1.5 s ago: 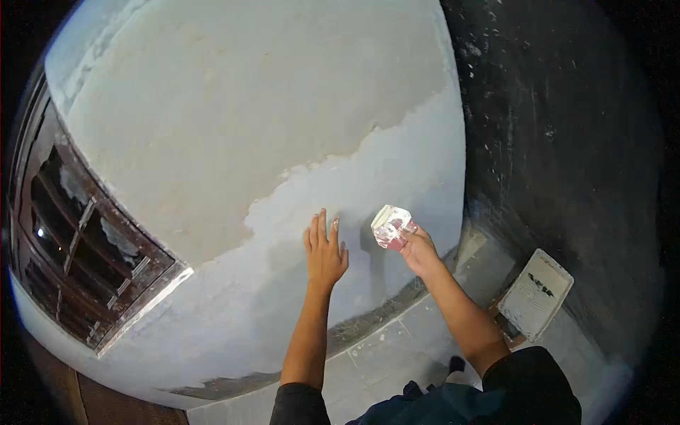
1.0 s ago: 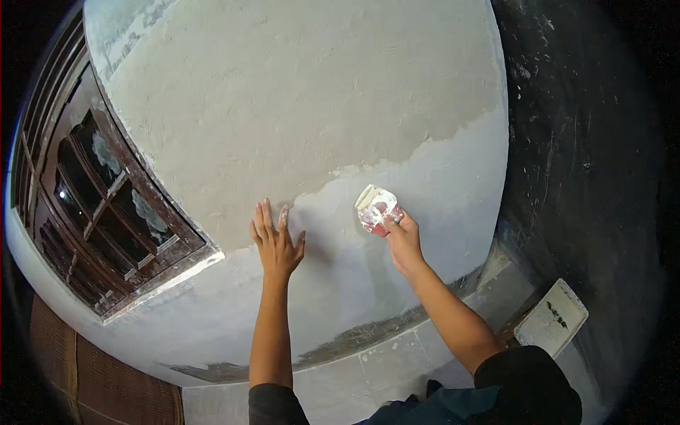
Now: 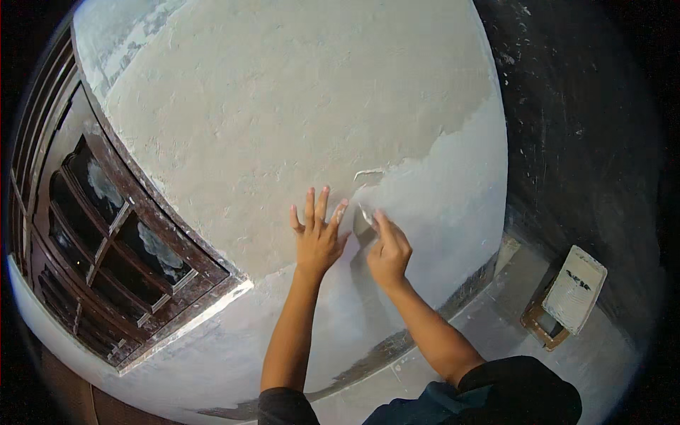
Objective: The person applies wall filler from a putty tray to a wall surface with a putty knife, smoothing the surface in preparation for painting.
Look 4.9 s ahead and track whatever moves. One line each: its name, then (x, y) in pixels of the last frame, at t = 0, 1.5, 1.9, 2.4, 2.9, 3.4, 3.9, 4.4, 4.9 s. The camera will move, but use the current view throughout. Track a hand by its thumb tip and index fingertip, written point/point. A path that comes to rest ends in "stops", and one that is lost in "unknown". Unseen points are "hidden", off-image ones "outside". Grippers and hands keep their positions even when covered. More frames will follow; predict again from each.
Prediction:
red putty knife smeared with white filler: (368, 216) (356, 176) (366, 166) (407, 153) (330, 170) (415, 167) (378, 174) (417, 168) (389, 188)
left hand: (349, 234)/(345, 202) (343, 211)/(312, 155) (338, 209)/(301, 161) (340, 211)/(291, 169) (338, 209)/(292, 171) (339, 211)/(314, 157) (338, 213)/(316, 158) unknown
right hand: (379, 233)/(380, 209) (363, 181)/(362, 160) (373, 169)/(375, 149) (408, 159)/(416, 140) (354, 165)/(348, 145) (418, 170)/(424, 153) (385, 174)/(385, 156) (425, 179)/(430, 166) (374, 203)/(375, 192)

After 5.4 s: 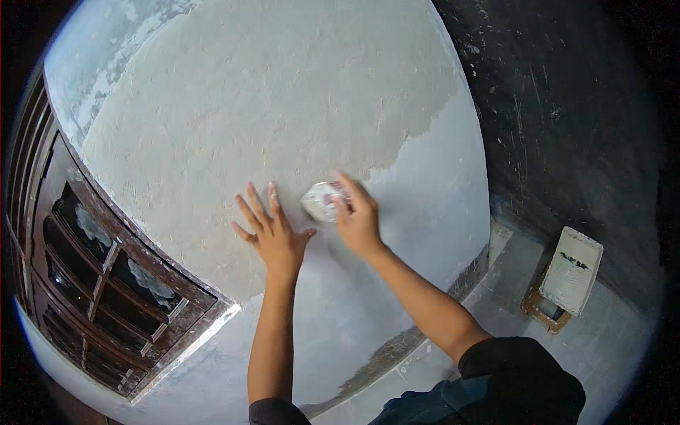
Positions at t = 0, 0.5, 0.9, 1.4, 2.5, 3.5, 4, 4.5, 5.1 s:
red putty knife smeared with white filler: (326, 202) (298, 200) (306, 178) (357, 179) (418, 194) (558, 233) (557, 228) (542, 243) (564, 252)
left hand: (311, 233)/(270, 186) (310, 241)/(254, 210) (308, 239)/(255, 217) (307, 241)/(277, 201) (364, 238)/(371, 209) (515, 244)/(511, 211) (507, 227)/(512, 207) (510, 241)/(518, 223) (516, 263)/(514, 244)
right hand: (339, 198)/(338, 172) (325, 186)/(320, 169) (330, 172)/(323, 155) (372, 175)/(373, 159) (429, 194)/(437, 178) (562, 238)/(571, 227) (556, 230)/(563, 218) (542, 249)/(549, 237) (552, 257)/(558, 245)

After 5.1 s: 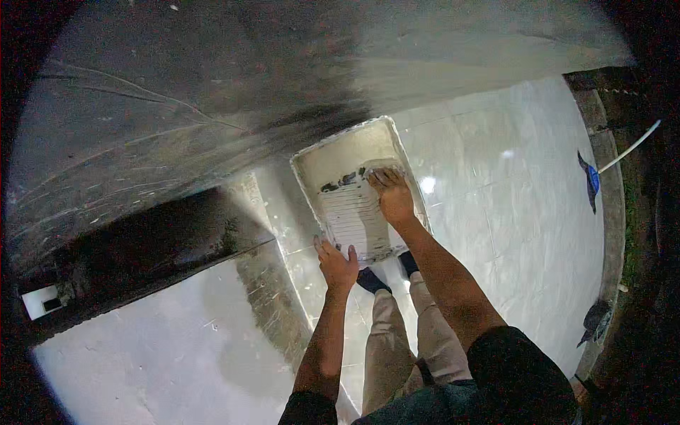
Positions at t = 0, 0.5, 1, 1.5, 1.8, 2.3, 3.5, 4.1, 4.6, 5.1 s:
red putty knife smeared with white filler: (382, 173) (385, 172) (390, 171) (393, 210) (365, 214) (260, 253) outside hidden hidden outside
left hand: (350, 250)/(321, 238) (354, 249)/(326, 242) (362, 250)/(334, 243) (363, 247)/(334, 243) (335, 250)/(306, 240) (241, 306)/(214, 297) outside unknown
right hand: (377, 194)/(367, 176) (383, 191)/(373, 173) (386, 187)/(378, 172) (394, 215)/(383, 203) (372, 209)/(362, 202) (266, 242)/(255, 236) outside unknown

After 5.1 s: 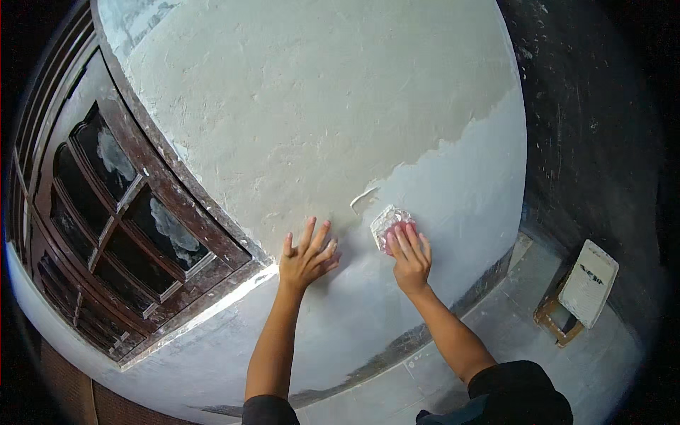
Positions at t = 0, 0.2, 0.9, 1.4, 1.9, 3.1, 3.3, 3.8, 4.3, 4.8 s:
red putty knife smeared with white filler: (393, 228) (410, 216) (369, 206) (404, 175) (423, 173) (406, 183) (390, 197) (359, 215) (369, 196) (421, 166)
left hand: (337, 253)/(334, 239) (340, 250)/(339, 238) (344, 237)/(348, 229) (341, 237)/(347, 230) (342, 239)/(346, 232) (340, 242)/(343, 241) (340, 242)/(344, 241) (340, 243)/(344, 240) (336, 244)/(340, 239) (357, 253)/(358, 244)
right hand: (399, 247)/(392, 234) (427, 230)/(424, 204) (386, 203)/(376, 183) (403, 190)/(399, 169) (395, 190)/(393, 169) (408, 188)/(414, 165) (409, 196)/(413, 173) (382, 212)/(378, 188) (389, 196)/(388, 171) (421, 178)/(424, 148)

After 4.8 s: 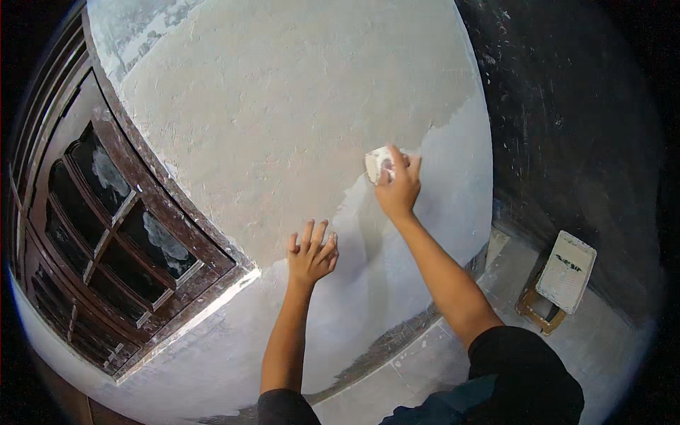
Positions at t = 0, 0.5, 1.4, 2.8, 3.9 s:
red putty knife smeared with white filler: (384, 166) (464, 188) (590, 231) (583, 285) (574, 278)
left hand: (333, 245)/(333, 236) (429, 233)/(432, 218) (573, 241)/(576, 223) (543, 292)/(543, 277) (542, 298)/(535, 283)
right hand: (385, 176)/(385, 150) (472, 191)/(483, 169) (594, 236)/(598, 225) (579, 287)/(586, 282) (571, 284)/(570, 275)

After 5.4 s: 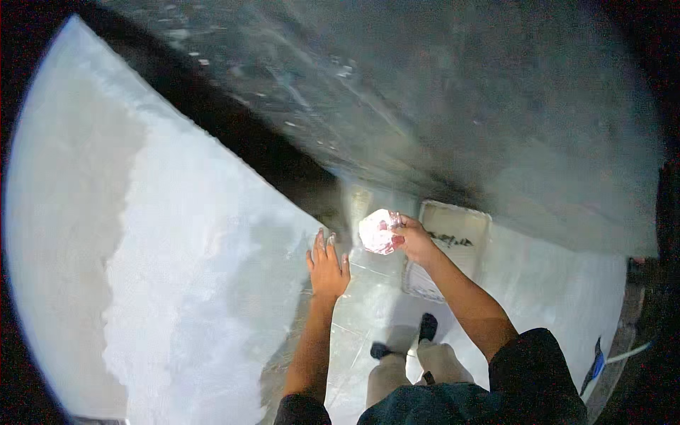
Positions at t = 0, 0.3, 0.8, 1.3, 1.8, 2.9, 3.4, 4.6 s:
red putty knife smeared with white filler: (381, 232) (374, 228) (367, 227) (353, 217) (315, 198) (320, 162) (288, 195) (327, 163)
left hand: (344, 256)/(330, 236) (342, 257)/(326, 237) (339, 263)/(324, 241) (298, 309)/(282, 290) (295, 263)/(288, 237) (289, 228)/(291, 210) (291, 236)/(289, 222) (292, 235)/(287, 223)
right hand: (391, 230)/(384, 217) (386, 226)/(375, 215) (378, 228)/(365, 216) (362, 221)/(346, 207) (315, 233)/(311, 210) (335, 156)/(336, 134) (330, 150)/(329, 129) (330, 162)/(334, 139)

